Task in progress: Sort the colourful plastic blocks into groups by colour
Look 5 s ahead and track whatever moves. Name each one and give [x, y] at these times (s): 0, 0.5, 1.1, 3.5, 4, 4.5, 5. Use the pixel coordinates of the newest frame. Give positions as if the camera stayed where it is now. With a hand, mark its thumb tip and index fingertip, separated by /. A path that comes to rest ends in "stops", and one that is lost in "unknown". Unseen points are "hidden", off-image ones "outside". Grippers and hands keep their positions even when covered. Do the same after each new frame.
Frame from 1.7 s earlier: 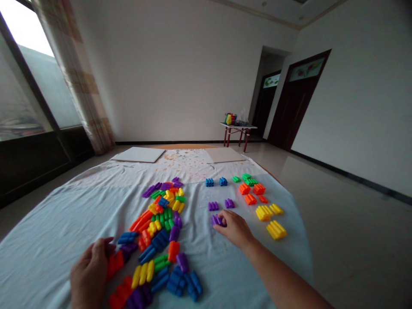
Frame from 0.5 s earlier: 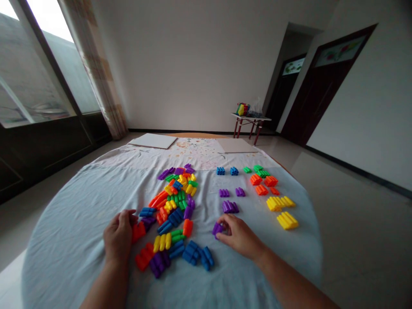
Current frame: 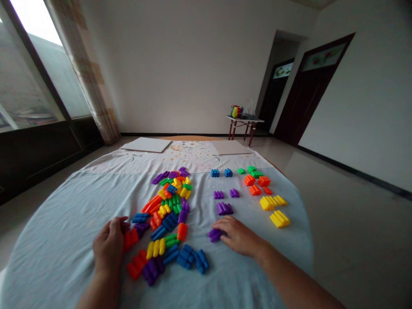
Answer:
small purple block: [216, 234] [232, 205] stops
blue ribbed block: [186, 257] [186, 257] [186, 257] [227, 184] [228, 168] stops
right hand: [223, 240]/[211, 229] [231, 211]/[232, 202] [231, 208]/[232, 202] [230, 189]/[224, 177] [231, 170]/[226, 166] [226, 170]/[221, 165] [198, 270]/[190, 249]

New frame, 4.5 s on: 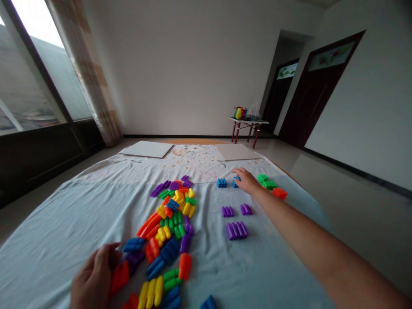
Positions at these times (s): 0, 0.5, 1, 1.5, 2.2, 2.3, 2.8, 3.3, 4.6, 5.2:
narrow blue block: [209, 304] [207, 294] [195, 247] hidden hidden hidden hidden hidden hidden hidden
large orange-red block: [131, 303] [131, 303] [131, 303] [131, 303] [131, 303] [131, 303] [135, 299] [158, 276] [166, 262] [166, 262]
heap of mixed-colour blocks: [165, 234] [165, 234] [167, 234] [166, 232] [165, 229] [163, 229] [172, 220] stops
right hand: [236, 182]/[229, 175] outside/[197, 295] [187, 278]/[190, 235] [172, 274]/[171, 242] [157, 268]/[156, 251] [153, 264]/[154, 245] [131, 307]/[141, 267] [155, 292]/[157, 261] [224, 271]/[207, 255] [214, 291]/[214, 258]

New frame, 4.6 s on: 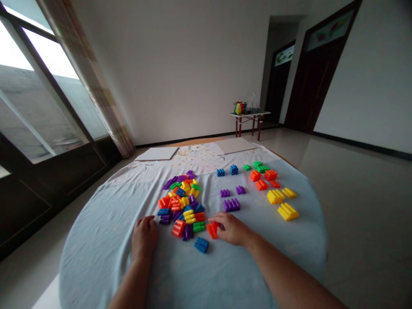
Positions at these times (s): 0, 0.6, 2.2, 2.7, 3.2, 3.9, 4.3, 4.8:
small orange-red block: [213, 229] [213, 227] [268, 171] [268, 170] [268, 171] [270, 174] stops
yellow ribbed block: [189, 216] [189, 216] [189, 216] [189, 216] [189, 216] [189, 216] [185, 220] [184, 224]
right hand: [219, 230]/[207, 220] [212, 241]/[213, 223] [267, 183]/[258, 174] [266, 184]/[260, 177] [266, 184]/[261, 178] [197, 233]/[193, 216] [191, 224]/[186, 215] [191, 224]/[181, 222]

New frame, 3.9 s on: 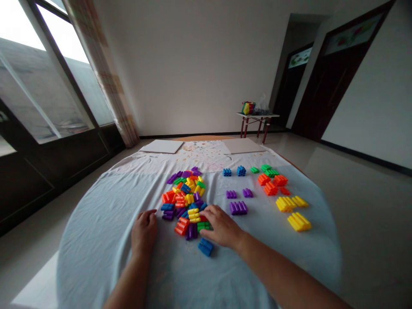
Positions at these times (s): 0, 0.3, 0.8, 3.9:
yellow ribbed block: [194, 215] [189, 219] [188, 222] [284, 194]
right hand: [201, 234]/[197, 216] [195, 223]/[191, 214] [195, 223]/[185, 220] [276, 197]/[269, 188]

